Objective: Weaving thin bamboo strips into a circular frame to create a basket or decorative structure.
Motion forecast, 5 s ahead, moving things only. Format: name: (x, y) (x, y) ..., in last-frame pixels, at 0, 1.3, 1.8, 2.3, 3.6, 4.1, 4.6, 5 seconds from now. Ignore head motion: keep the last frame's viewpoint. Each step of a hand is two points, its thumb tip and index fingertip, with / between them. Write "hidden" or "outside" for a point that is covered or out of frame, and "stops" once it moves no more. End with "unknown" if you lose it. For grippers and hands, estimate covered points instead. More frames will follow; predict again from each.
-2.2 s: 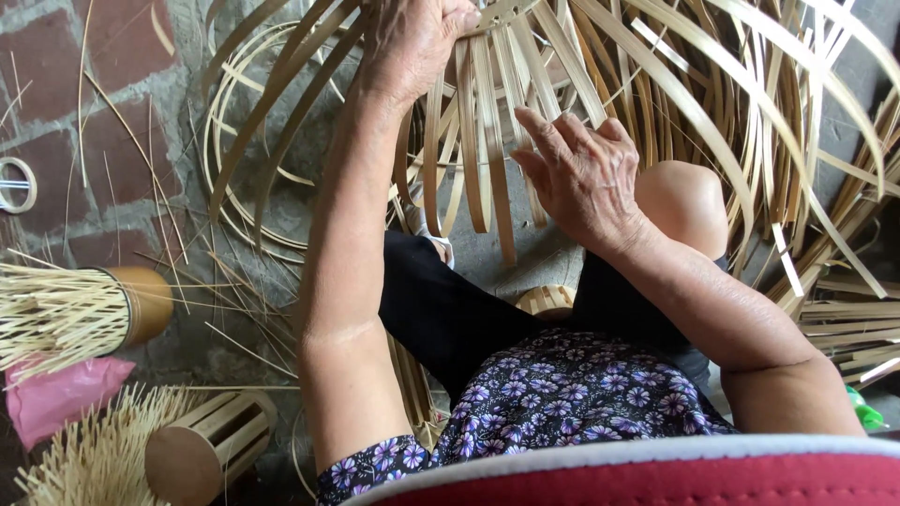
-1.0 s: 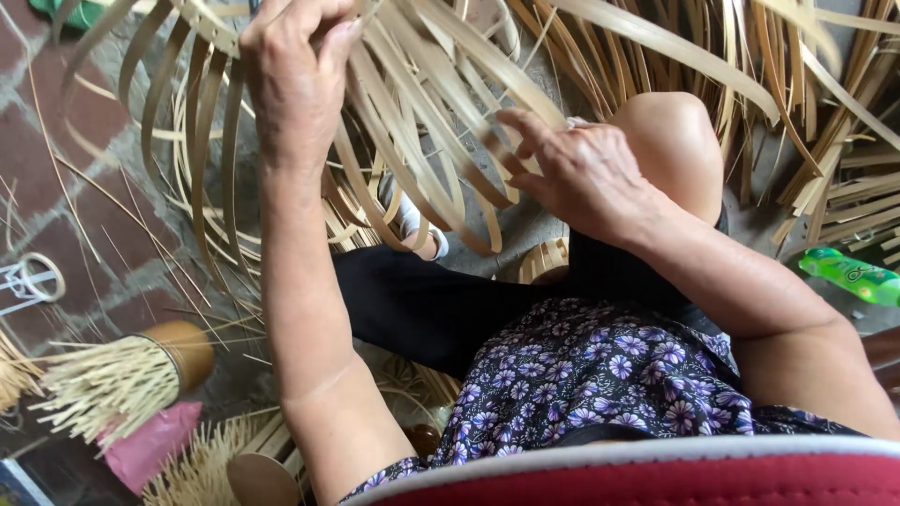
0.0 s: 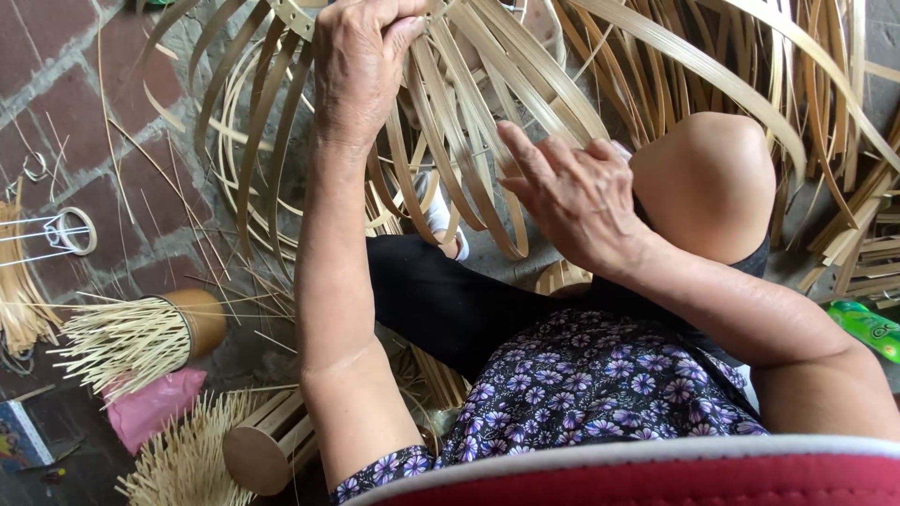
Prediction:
bamboo basket frame with wooden ring and radiating strips: (401, 35) (407, 31) (413, 30) (410, 24) (386, 53) (350, 43) (336, 10) (339, 6)
left hand: (424, 19)/(419, 9) (425, 27)/(443, 24) (421, 25)/(441, 24) (433, 27)/(440, 24) (314, 137)/(311, 122) (307, 152)/(302, 137) (296, 142)/(288, 129) (300, 138)/(292, 125)
right hand: (508, 183)/(509, 118) (510, 170)/(497, 116) (510, 168)/(495, 114) (512, 173)/(497, 115) outside outside outside outside

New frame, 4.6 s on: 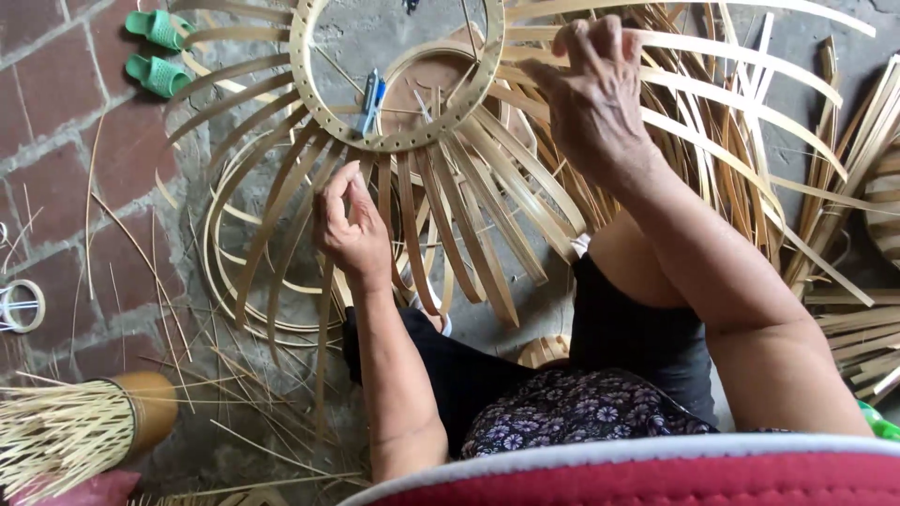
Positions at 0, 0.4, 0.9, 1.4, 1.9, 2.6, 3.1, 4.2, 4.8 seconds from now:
bamboo basket frame with wooden ring and radiating strips: (404, 77) (404, 75) (404, 66) (405, 60) (403, 47) (404, 39) (402, 40) (402, 36) (400, 43)
left hand: (353, 176)/(350, 164) (357, 173)/(354, 161) (357, 169)/(354, 156) (361, 166)/(357, 153) (363, 162)/(357, 150) (361, 154)/(354, 140) stops
right hand: (560, 73)/(529, 69) (550, 79)/(520, 69) (576, 39)/(533, 28) outside outside outside outside outside outside

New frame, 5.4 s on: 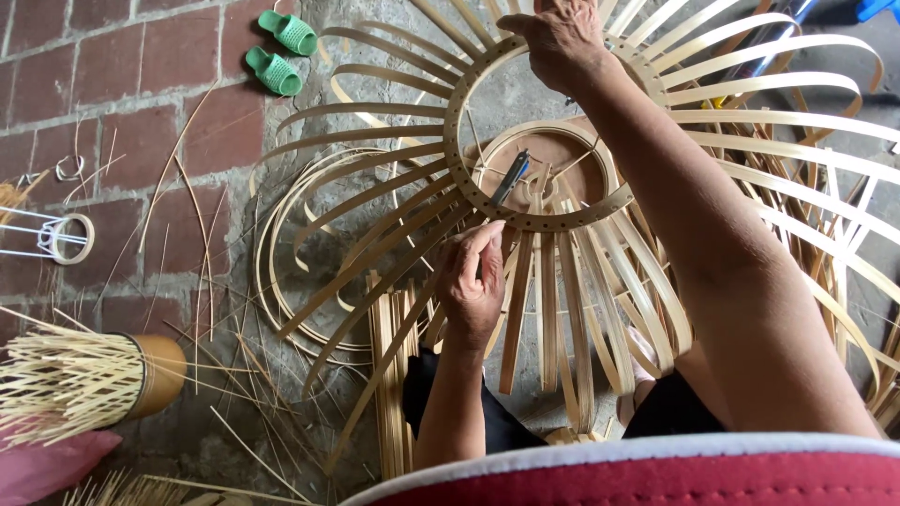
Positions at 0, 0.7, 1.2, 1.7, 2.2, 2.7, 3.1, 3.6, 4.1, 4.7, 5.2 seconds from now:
bamboo basket frame with wooden ring and radiating strips: (551, 148) (550, 151) (549, 159) (548, 159) (539, 166) (532, 170) (533, 173) (531, 180) (528, 185) (530, 190) (533, 191)
left hand: (496, 235)/(495, 224) (496, 237)/(496, 225) (500, 238)/(497, 226) (503, 239)/(497, 226) (507, 247)/(501, 231) (519, 251)/(513, 232) (522, 255)/(521, 236) (550, 268)/(549, 246) (437, 242)/(417, 225) (415, 225)/(385, 206) (425, 222)/(404, 205)
right hand: (535, 23)/(502, 15) (508, 47)/(469, 52) (495, 65)/(448, 72) (488, 81)/(444, 91) (483, 100)/(437, 115) (468, 118)/(434, 142) (483, 127)/(440, 140) (480, 151)/(442, 163) (491, 164)/(445, 174) (498, 195)/(475, 192) (531, 201)/(512, 204)

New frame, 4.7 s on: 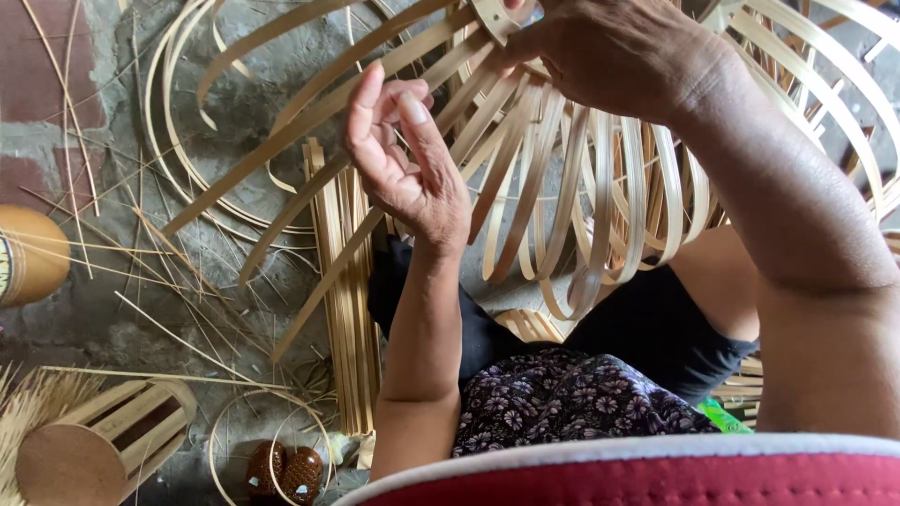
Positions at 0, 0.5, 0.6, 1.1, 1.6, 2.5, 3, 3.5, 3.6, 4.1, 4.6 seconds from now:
bamboo basket frame with wooden ring and radiating strips: (570, 56) (567, 58) (562, 59) (572, 50) (607, 25) (631, 7) (726, 4) outside outside outside outside
left hand: (414, 104)/(372, 72) (428, 100)/(398, 72) (429, 101)/(399, 73) (439, 105)/(414, 73) (443, 104)/(418, 74) (470, 86)/(442, 45) (695, 30)/outside outside (678, 4)/(642, 8) (670, 12)/(632, 17) outside/(658, 0)
right hand: (522, 62)/(490, 56) (564, 72)/(535, 76) (588, 68)/(541, 84) (643, 76)/(608, 87) (731, 75)/(685, 74) outside (888, 185)/outside (840, 169)/(892, 135) (844, 163)/(895, 127) (844, 154)/(884, 118) (844, 142)/(880, 114)

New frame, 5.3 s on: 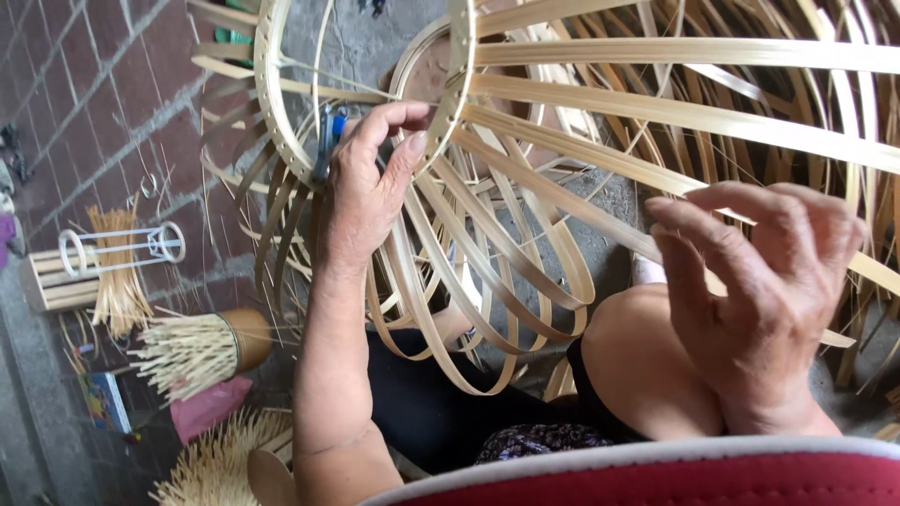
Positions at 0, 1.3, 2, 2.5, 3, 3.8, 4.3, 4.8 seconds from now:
bamboo basket frame with wooden ring and radiating strips: (408, 101) (408, 70) (424, 53) (444, 55) (451, 58) (448, 73) (467, 48) (466, 55)
left hand: (429, 137)/(424, 110) (454, 100)/(440, 53) (473, 90)/(459, 54) (483, 92)/(469, 61) (482, 95)/(473, 68) (474, 100)/(470, 74) (498, 100)/(493, 72) (494, 107)/(489, 88)
right hand: (656, 238)/(660, 212) (612, 67)/(595, 30) (607, 79)/(586, 35) (610, 99)/(588, 49) (610, 133)/(591, 42) (626, 86)/(615, 40) (636, 168)/(609, 79) (635, 201)/(608, 87)

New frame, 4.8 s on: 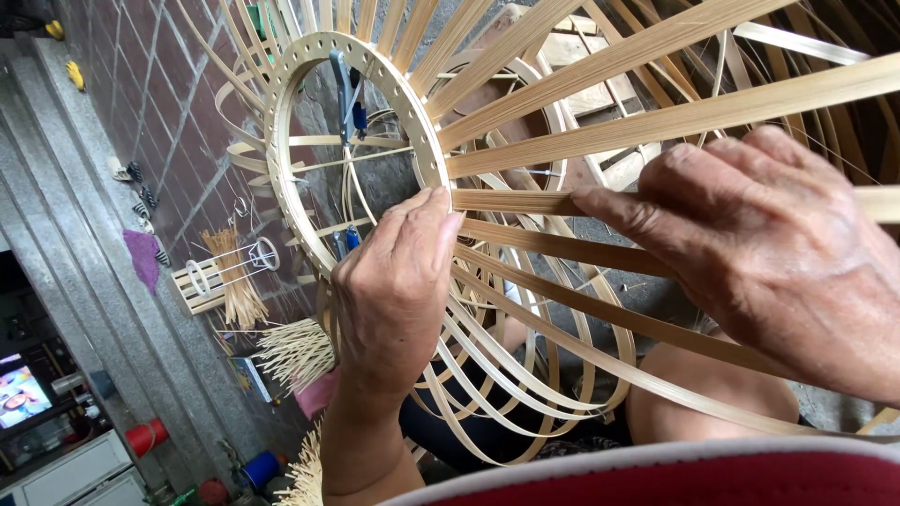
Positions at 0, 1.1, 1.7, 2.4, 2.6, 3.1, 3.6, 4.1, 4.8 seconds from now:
left hand: (454, 212)/(442, 196) (456, 218)/(440, 202) (432, 221)/(424, 199) (458, 234)/(440, 209) (465, 242)/(445, 216) (453, 226)/(443, 217) stops
right hand: (638, 298)/(583, 179) (650, 302)/(589, 189) (671, 304)/(631, 223) (673, 296)/(625, 210) (669, 294)/(626, 214) (681, 306)/(635, 224) (667, 307)/(621, 222) (666, 309)/(620, 220) (652, 303)/(610, 216)

